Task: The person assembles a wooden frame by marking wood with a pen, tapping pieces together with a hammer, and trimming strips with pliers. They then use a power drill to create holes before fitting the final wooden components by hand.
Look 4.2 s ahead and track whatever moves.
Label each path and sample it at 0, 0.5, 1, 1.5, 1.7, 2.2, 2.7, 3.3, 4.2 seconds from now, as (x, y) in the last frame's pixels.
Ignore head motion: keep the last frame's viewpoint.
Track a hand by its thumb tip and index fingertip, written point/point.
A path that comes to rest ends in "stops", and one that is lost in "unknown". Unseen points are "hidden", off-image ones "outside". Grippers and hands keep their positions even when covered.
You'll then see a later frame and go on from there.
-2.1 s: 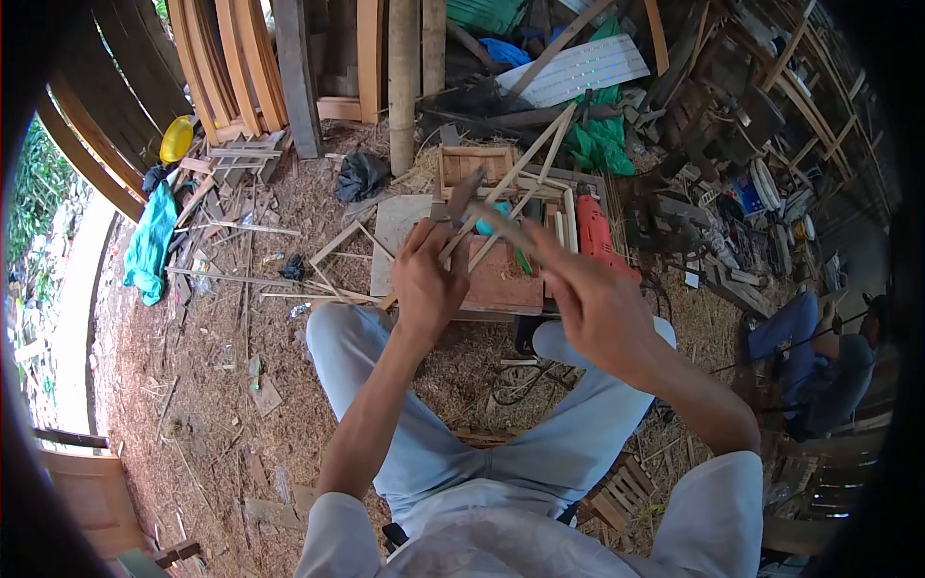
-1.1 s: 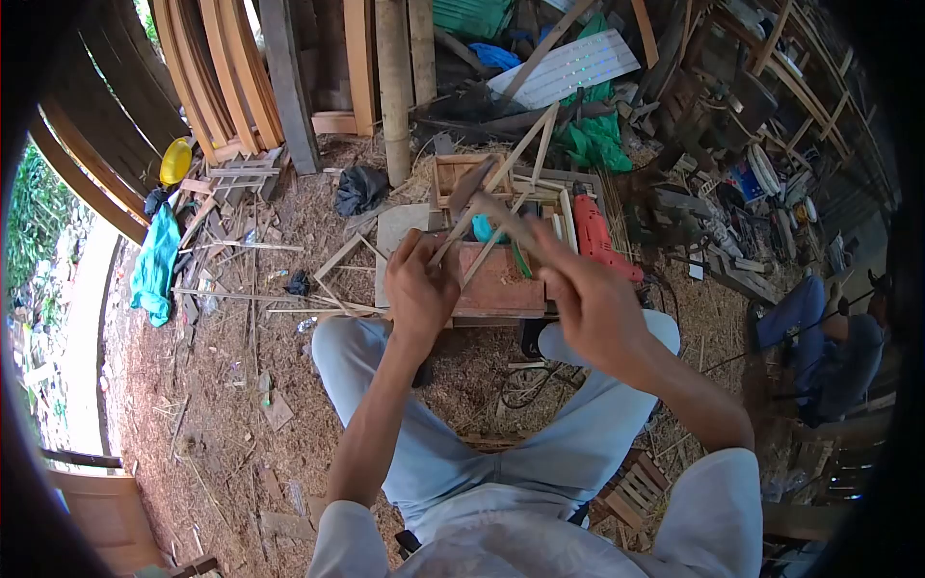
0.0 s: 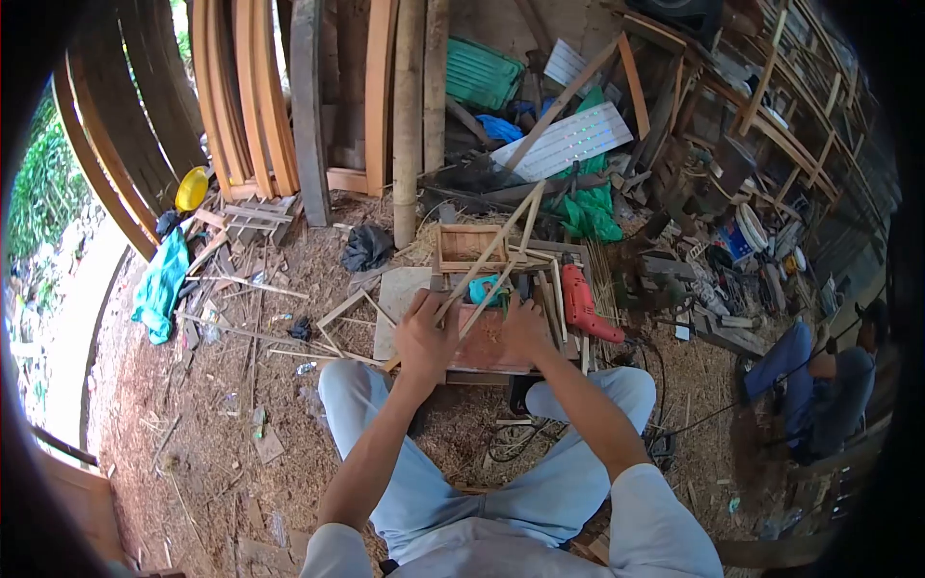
light wooden frame: (491, 263) (485, 260) (496, 256) (494, 256) (492, 256) (496, 255) (496, 256) (489, 268) (466, 258)
green-handled pliers: (513, 293) (544, 316) (489, 303) (466, 307) (466, 309) (475, 307) (477, 306) (583, 248) hidden
left hand: (451, 299)/(446, 304) (452, 296)/(446, 299) (454, 299)/(450, 300) (457, 306)/(447, 306) (458, 307)/(448, 309) (458, 310)/(450, 316) (456, 308)/(450, 313) (453, 302)/(447, 303) (433, 299)/(430, 294)
right hand: (502, 318)/(517, 299) (547, 317)/(546, 315) (525, 333)/(523, 282) (521, 322)/(514, 286) (507, 319)/(511, 304) (500, 328)/(512, 297) (504, 324)/(507, 290) (561, 278)/(559, 263) (511, 292)/(518, 280)

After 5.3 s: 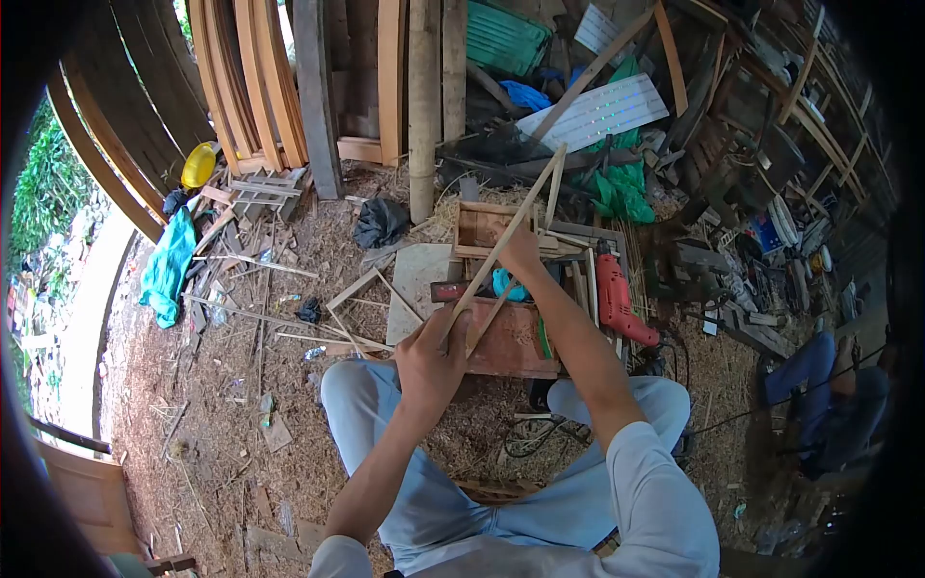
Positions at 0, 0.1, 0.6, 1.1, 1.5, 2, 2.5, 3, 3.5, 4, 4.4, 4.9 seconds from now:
light wooden frame: (503, 254) (505, 253) (513, 269) (516, 268) (507, 274) (517, 270) (489, 300) (484, 303) (484, 306) (486, 303) (485, 307) (484, 314)
red power drill: (616, 299) (616, 299) (616, 299) (616, 296) (696, 262) (671, 284) (605, 246) (597, 238) (591, 239) (591, 241) (595, 242) (522, 233)
right hand: (498, 233)/(495, 217) (504, 238)/(500, 219) (542, 321)/(540, 320) (617, 332)/(625, 286) (694, 274)/(696, 266) (735, 345)/(714, 210) (659, 298)/(666, 147) (646, 287)/(650, 135) (634, 293)/(643, 140) (639, 300)/(650, 141) (647, 310)/(626, 153) (591, 294)/(552, 159)

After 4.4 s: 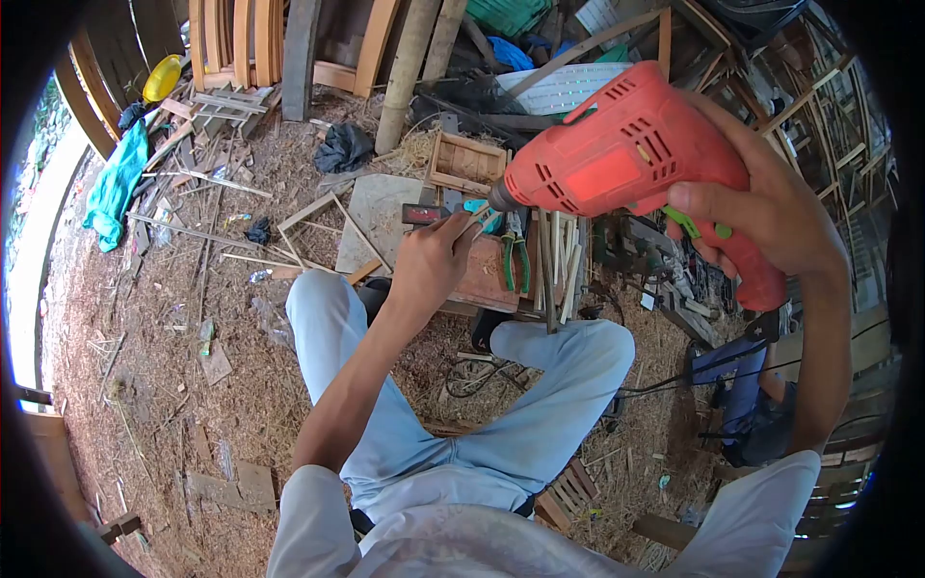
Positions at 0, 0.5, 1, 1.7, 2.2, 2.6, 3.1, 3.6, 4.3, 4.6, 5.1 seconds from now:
red power drill: (636, 153) (621, 118) (646, 129) (643, 123) (636, 125) (641, 131) (671, 138) (637, 139) (621, 135) (622, 137) (642, 152)
right hand: (681, 200)/(661, 103) (657, 172)/(619, 87) (675, 185)/(623, 112) (657, 164)/(606, 89) (649, 167)/(607, 102) (654, 174)/(611, 106) (699, 179)/(628, 129) (658, 179)/(604, 90) (642, 178)/(592, 92) (639, 179)/(589, 91) (658, 202)/(615, 135)

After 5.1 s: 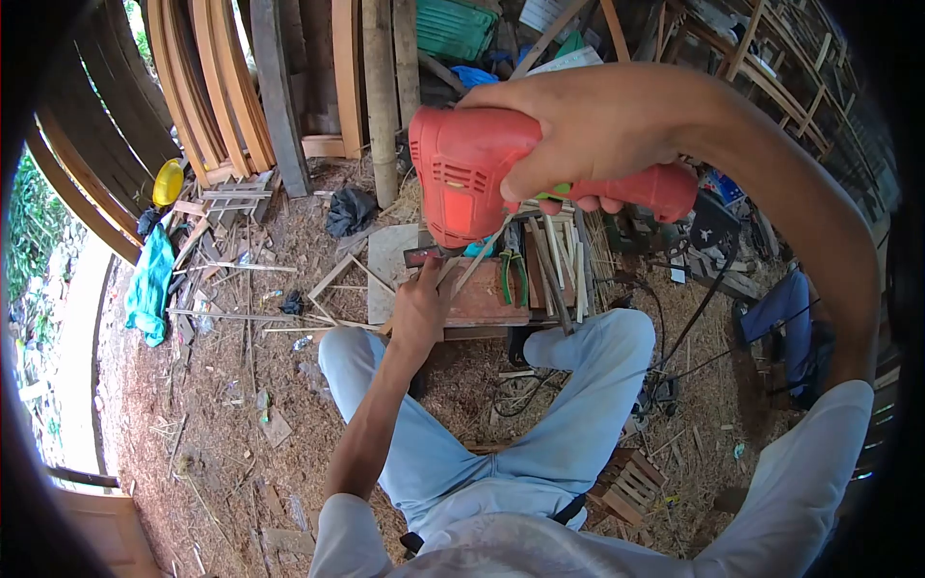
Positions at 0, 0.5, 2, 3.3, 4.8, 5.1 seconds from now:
light wooden frame: (465, 263) (476, 261) (469, 215) (435, 213) (474, 209) (475, 209)
red power drill: (483, 166) (491, 164) (570, 224) (573, 233) stops
left hand: (453, 272)/(438, 260) (456, 265)/(449, 254) (421, 239)/(415, 233) (374, 218)/(375, 218) (450, 259)/(441, 257) (449, 260)/(440, 257)
right hand: (533, 198)/(497, 149) (526, 195)/(483, 143) (591, 249)/(576, 219) (446, 206)/(448, 204) (449, 239)/(448, 232) (449, 238)/(447, 231)

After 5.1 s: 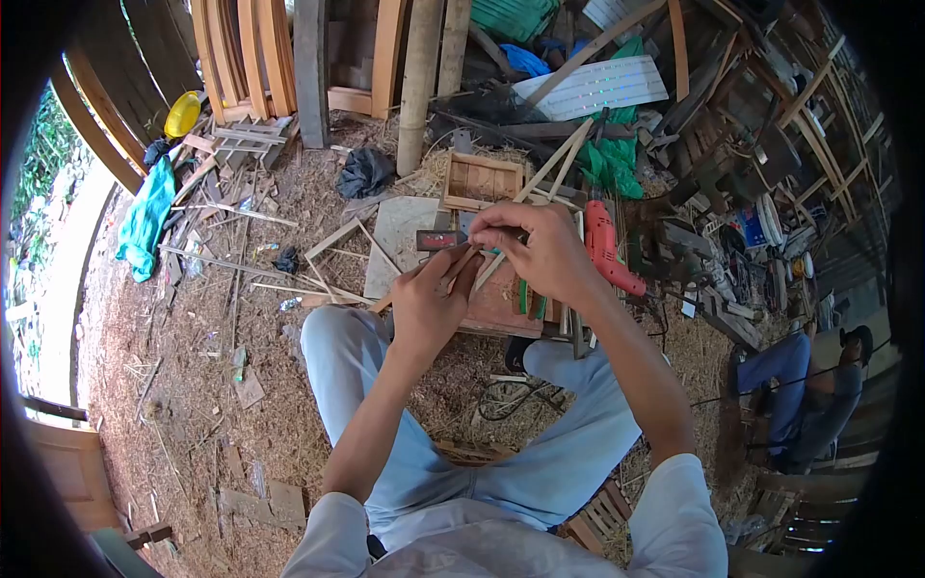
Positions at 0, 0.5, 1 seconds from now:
left hand: (474, 260)/(464, 255) (473, 259)/(464, 243) (462, 250)/(455, 230)
right hand: (480, 236)/(480, 227) (482, 249)/(475, 237) (463, 279)/(484, 242)

